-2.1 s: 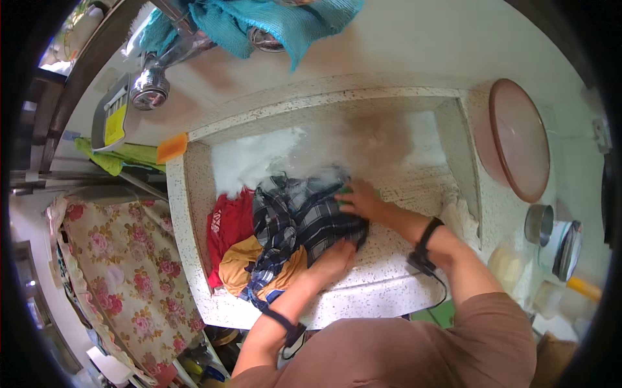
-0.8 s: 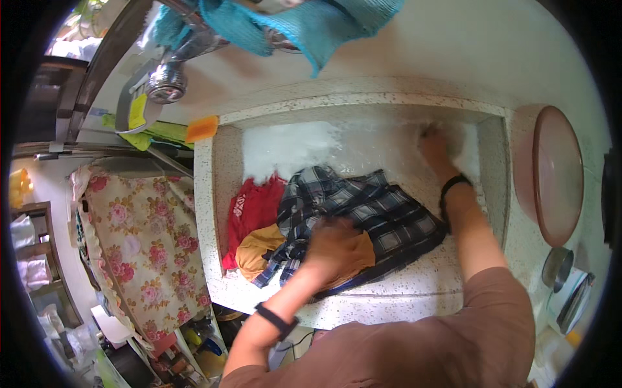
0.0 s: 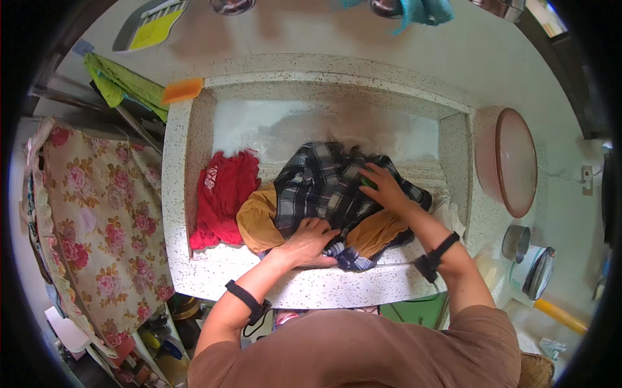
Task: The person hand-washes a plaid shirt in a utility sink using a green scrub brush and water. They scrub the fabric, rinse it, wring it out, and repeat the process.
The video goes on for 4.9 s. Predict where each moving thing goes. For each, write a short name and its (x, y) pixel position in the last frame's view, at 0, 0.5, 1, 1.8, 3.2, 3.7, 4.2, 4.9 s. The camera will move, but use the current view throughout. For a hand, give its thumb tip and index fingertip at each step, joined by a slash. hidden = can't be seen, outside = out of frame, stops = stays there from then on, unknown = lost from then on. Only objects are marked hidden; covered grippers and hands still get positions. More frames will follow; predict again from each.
dark plaid garment with mustard panels: (330, 199) (319, 210) (326, 212) (329, 211) (331, 208) (322, 209) (314, 217) (314, 217)
green scrub brush: (368, 180) (354, 183) (340, 185) hidden (390, 197) hidden hidden hidden
left hand: (332, 260)/(335, 234) (321, 271)/(325, 261) (319, 270)/(325, 257) (311, 258)/(311, 248) (298, 180)/(297, 176) (276, 165)/(276, 165) (274, 197)/(281, 178) (262, 176)/(264, 171)
right hand: (362, 193)/(359, 175) (328, 177)/(323, 164) (347, 183)/(344, 173) (329, 169)/(323, 159) (395, 208)/(384, 189) (331, 170)/(332, 164) (298, 178)/(291, 169) (317, 189)/(314, 179)

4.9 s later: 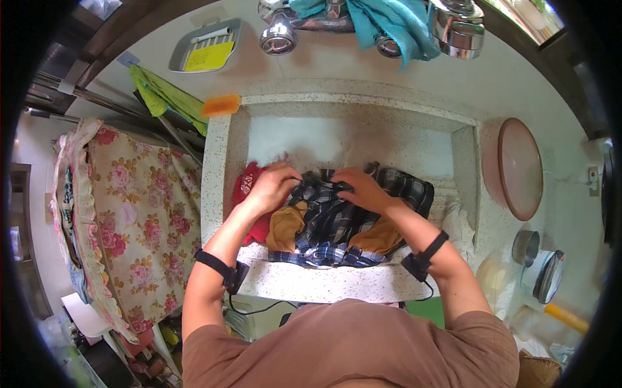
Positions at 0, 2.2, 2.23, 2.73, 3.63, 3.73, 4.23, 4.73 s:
dark plaid garment with mustard panels: (338, 219) (344, 202) (343, 202) (351, 198) (356, 208) (356, 197) (344, 210) (348, 210)
green scrub brush: hidden (412, 203) (409, 203) (413, 196) (312, 200) (309, 250) hidden hidden
left hand: (294, 183)/(295, 179) (331, 268)/(338, 250) (331, 271)/(338, 252) (364, 259)/(370, 238) (326, 272)/(318, 253) (324, 275)/(318, 259) (322, 261)/(317, 251) (319, 263)/(317, 250)
right hand: (341, 196)/(338, 187) (403, 202)/(404, 184) (400, 200)/(400, 183) (406, 203)/(409, 189) (315, 210)/(308, 202) (312, 218)/(304, 208) (315, 144)/(311, 134) (312, 185)/(306, 174)

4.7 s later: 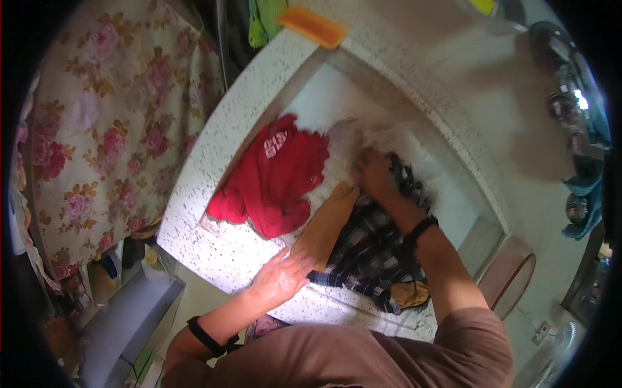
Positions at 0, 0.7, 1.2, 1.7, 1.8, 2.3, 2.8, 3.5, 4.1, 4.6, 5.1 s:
dark plaid garment with mustard panels: (367, 241) (366, 243) (389, 233) (381, 237) (371, 246) (358, 241) (373, 246) (368, 255) (370, 248) (376, 262) (385, 240)
green scrub brush: hidden (333, 184) (353, 231) (322, 260) (340, 211) (388, 193) (389, 220) (341, 177) (379, 164) (366, 200) (349, 247)
left hand: (306, 280)/(312, 265) (305, 284)/(309, 265) (325, 287)/(332, 282) (308, 293)/(311, 293) (309, 292)/(311, 293) (308, 292)/(316, 288) (328, 259)/(329, 251) (330, 295)/(337, 281) (328, 295)/(336, 281) stops
right hand: (340, 182)/(341, 166) (330, 191)/(333, 172) (348, 247)/(348, 231) (353, 225)/(353, 211) (353, 197)/(355, 185) (373, 202)/(375, 188) (373, 228)/(377, 212) (330, 196)/(331, 178) (378, 174)/(381, 157) (351, 216)/(347, 204) (351, 227)/(349, 218)

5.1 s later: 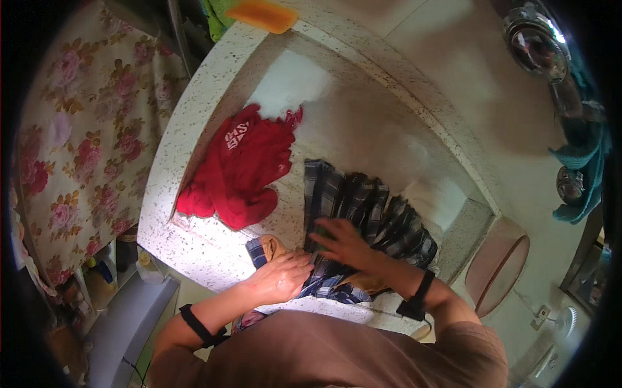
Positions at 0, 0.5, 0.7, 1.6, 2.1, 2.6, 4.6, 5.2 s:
dark plaid garment with mustard panels: (362, 225) (349, 233) (343, 239) (353, 244) (353, 235) (356, 236) (324, 240) (355, 249)
green scrub brush: (326, 234) (336, 193) (340, 178) (312, 205) (282, 217) (304, 207) (300, 195) (405, 237)
left hand: (301, 284)/(307, 272) (317, 202)/(323, 196) (309, 199)/(310, 195) (296, 244)/(300, 236) (284, 260)/(289, 243) (285, 258)/(291, 241) (249, 253)/(243, 255) (325, 234)/(311, 210)
right hand: (327, 213)/(324, 204) (397, 167)/(401, 162) (343, 186)/(342, 170) (307, 218)/(308, 199) (311, 200)/(312, 186) (311, 209)/(312, 195) (300, 202)/(300, 194) (338, 220)/(345, 205)

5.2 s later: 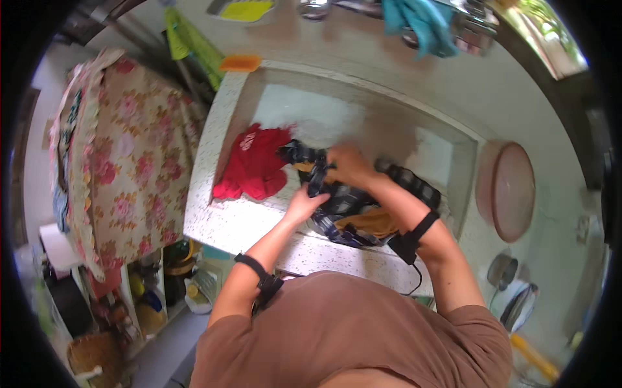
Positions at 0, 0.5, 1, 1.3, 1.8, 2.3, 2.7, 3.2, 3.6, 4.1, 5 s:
dark plaid garment with mustard panels: (355, 201) (398, 174) (351, 122) (334, 148) (326, 151) (327, 149) (328, 149) (333, 149) (324, 166) stops
green scrub brush: (388, 175) (479, 178) (443, 118) (411, 152) (375, 177) (328, 209) (333, 212) (380, 160) (376, 166) (371, 175) (361, 172)
left hand: (327, 195)/(313, 183) (349, 184)/(349, 175) (287, 140)/(287, 130) (322, 222)/(336, 211) (330, 221)/(335, 209) (335, 240)/(336, 220) (334, 238)/(336, 217) (344, 212)/(354, 199) (297, 241)/(306, 234) (308, 222)/(306, 221) (346, 222)/(352, 217)
right hand: (330, 177)/(332, 166) (466, 163)/(473, 164) (429, 100)/(437, 100) (400, 152)/(410, 141) (406, 149)/(411, 139) (334, 194)/(331, 177) (336, 191)/(337, 181) (371, 156)/(376, 148) (345, 184)/(348, 180) (366, 177)/(371, 168) (352, 179)/(353, 165)

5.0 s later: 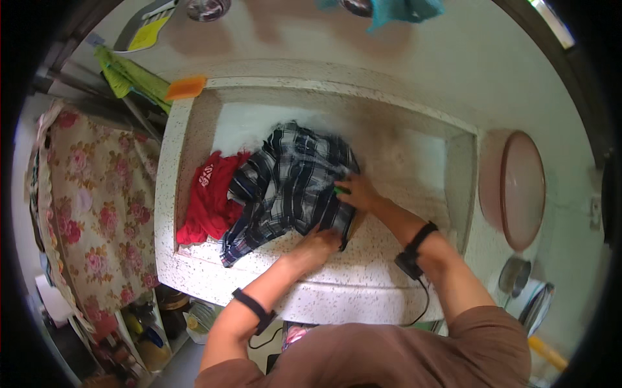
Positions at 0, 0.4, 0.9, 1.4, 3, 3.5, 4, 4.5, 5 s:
dark plaid garment with mustard panels: (296, 186) (299, 198) (295, 200) (294, 198) (311, 202) (305, 210) (296, 212) (305, 214) (298, 205)
green scrub brush: (342, 190) (356, 170) (350, 170) (372, 184) hidden (303, 223) (297, 173) (339, 162) (265, 264)
left hand: (329, 252)/(336, 245) (303, 286)/(311, 277) (288, 280)/(287, 278) (287, 273)/(289, 270) (298, 274)/(308, 257) (297, 291)/(301, 275) (296, 299)/(296, 273) (313, 288)/(305, 261) (245, 273)/(247, 270)
right hand: (332, 200)/(332, 183) (346, 179)/(347, 167) (339, 179)/(342, 166) (357, 164)/(357, 168) (366, 172)/(364, 157) (308, 220)/(302, 206) (287, 197)/(284, 184) (334, 175)/(334, 162) (276, 257)/(270, 241)

